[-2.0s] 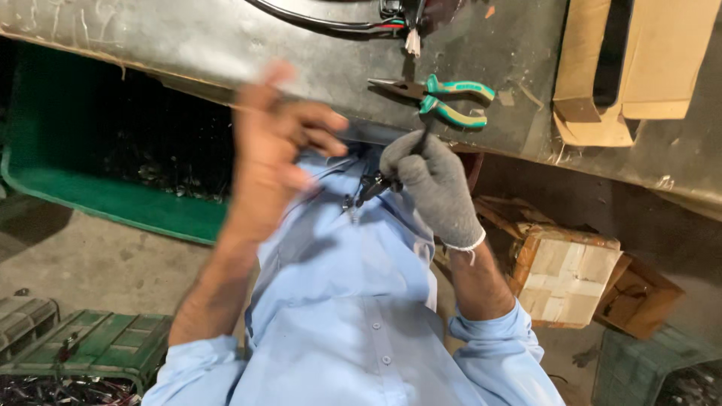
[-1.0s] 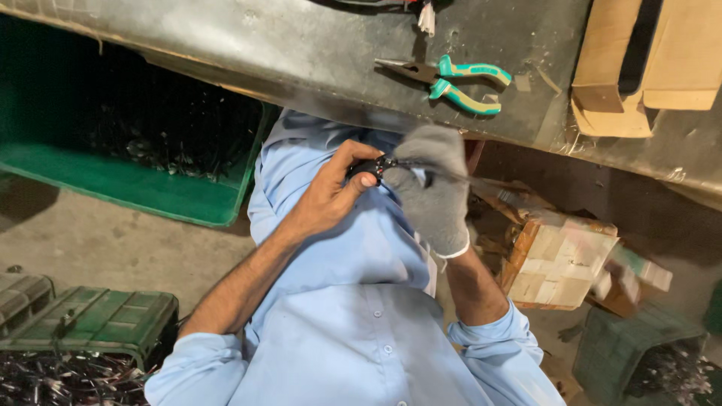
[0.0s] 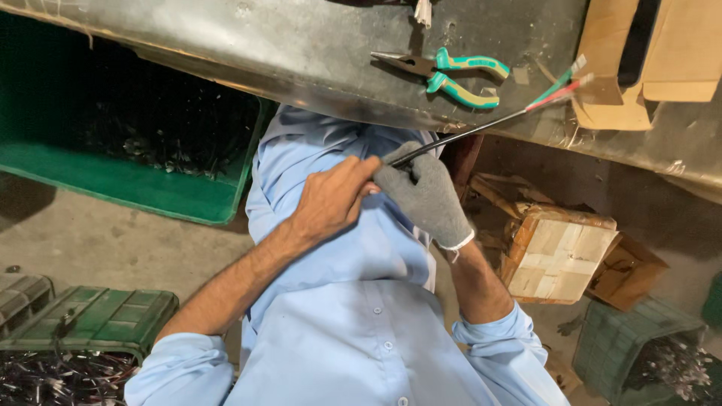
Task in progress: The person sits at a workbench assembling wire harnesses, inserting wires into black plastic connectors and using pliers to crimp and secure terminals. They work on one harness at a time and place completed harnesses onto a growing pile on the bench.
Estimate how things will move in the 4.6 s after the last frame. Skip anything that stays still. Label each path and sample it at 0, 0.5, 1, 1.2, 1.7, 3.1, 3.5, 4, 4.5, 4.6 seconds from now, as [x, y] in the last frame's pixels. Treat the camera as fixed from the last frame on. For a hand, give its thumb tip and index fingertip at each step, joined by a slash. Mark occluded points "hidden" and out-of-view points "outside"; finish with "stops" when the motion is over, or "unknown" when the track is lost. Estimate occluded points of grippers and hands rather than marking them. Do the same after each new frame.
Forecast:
green and yellow needle-nose pliers: [439, 71] [437, 141] [385, 164] [392, 168] [383, 180] [378, 171] [383, 172] [445, 73] [454, 68] [454, 68]
black wire harness with connector: [468, 132] [401, 50] [446, 113] [445, 111] [428, 90] [447, 95] [461, 101] [127, 178] hidden hidden
left hand: [374, 188]/[376, 164] [345, 151]/[348, 130] [364, 177]/[356, 155] [363, 175]/[356, 155] [365, 176]/[345, 142] [364, 162]/[350, 130] [352, 164]/[352, 150] [241, 128]/[175, 102] outside [329, 39]/[348, 36]
right hand: [381, 172]/[384, 165] [399, 136]/[442, 109] [372, 174]/[374, 159] [373, 172]/[378, 157] [368, 189]/[382, 174] [361, 177]/[372, 160] [362, 172]/[367, 153] [416, 94]/[447, 53] [449, 72]/[497, 30] [465, 108]/[518, 46]

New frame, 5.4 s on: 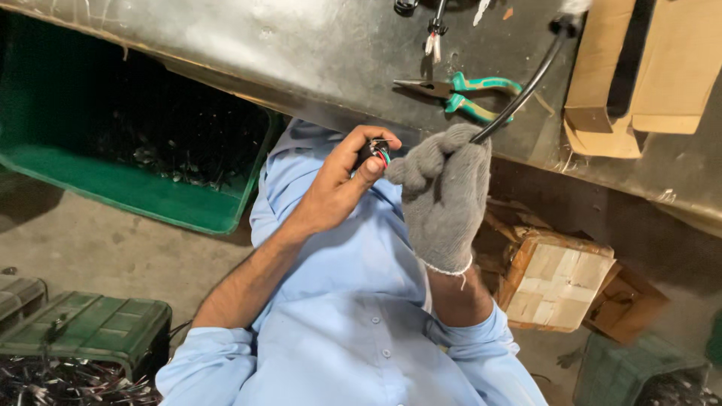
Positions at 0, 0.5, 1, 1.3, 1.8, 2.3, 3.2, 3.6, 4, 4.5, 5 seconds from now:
green and yellow needle-nose pliers: [456, 92] [456, 92] [456, 92] [456, 92] [456, 92] [456, 92] [456, 92] [397, 181] [383, 178] [382, 190] [376, 187]
black wire harness with connector: [513, 107] [383, 177] [372, 177] [420, 112] [468, 178] [467, 152] [435, 94] [436, 117] [435, 126] [429, 107] [432, 122]
left hand: [384, 162]/[393, 144] [346, 177]/[334, 163] [319, 152]/[297, 142] [343, 181]/[324, 119] [365, 181]/[362, 165] [371, 190]/[379, 174] [352, 148]/[355, 133] [365, 187]/[353, 153] [356, 186]/[352, 169] [361, 178]/[345, 147] [346, 158]/[347, 137]
right hand: [476, 151]/[447, 154] [404, 193]/[403, 170] [369, 192]/[367, 169] [387, 161]/[388, 154] [384, 184]/[385, 163] [374, 201]/[384, 182] [410, 150]/[466, 100] [374, 181]/[379, 173] [372, 179]/[371, 167] [363, 199]/[376, 184] [356, 192]/[370, 175]

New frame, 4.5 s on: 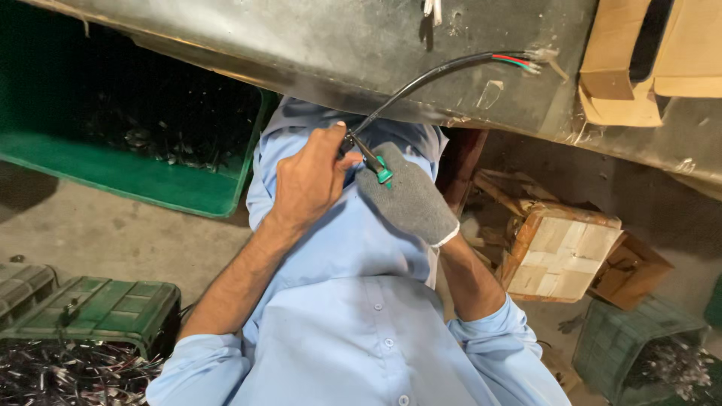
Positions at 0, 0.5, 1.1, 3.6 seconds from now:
green and yellow needle-nose pliers: [380, 169] [373, 166] [383, 159] [442, 56]
black wire harness with connector: [429, 76] [433, 93] [464, 114] hidden
left hand: [358, 156]/[340, 124] [342, 135]/[341, 113] [353, 160]/[351, 135] unknown
right hand: [361, 178]/[374, 161] [353, 171]/[368, 153] [365, 160]/[366, 137] [389, 65]/[434, 15]

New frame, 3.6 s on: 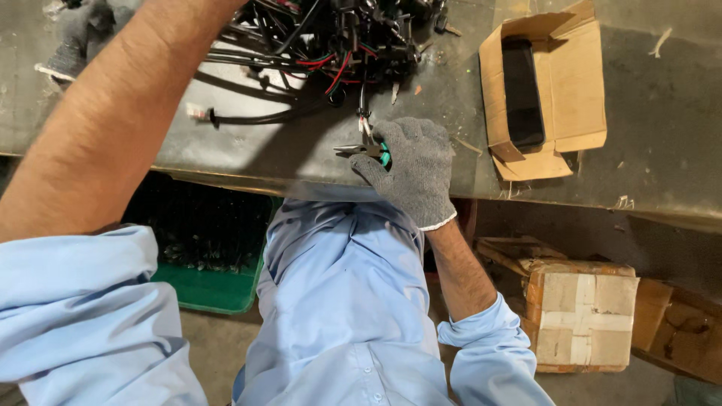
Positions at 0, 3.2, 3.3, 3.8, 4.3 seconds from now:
green and yellow needle-nose pliers: [381, 153] [380, 151] [380, 151] [382, 151] [372, 169]
right hand: [352, 164]/[376, 128] [346, 157]/[375, 131] [345, 157]/[375, 131] [349, 158]/[376, 131] [346, 174]/[364, 143]

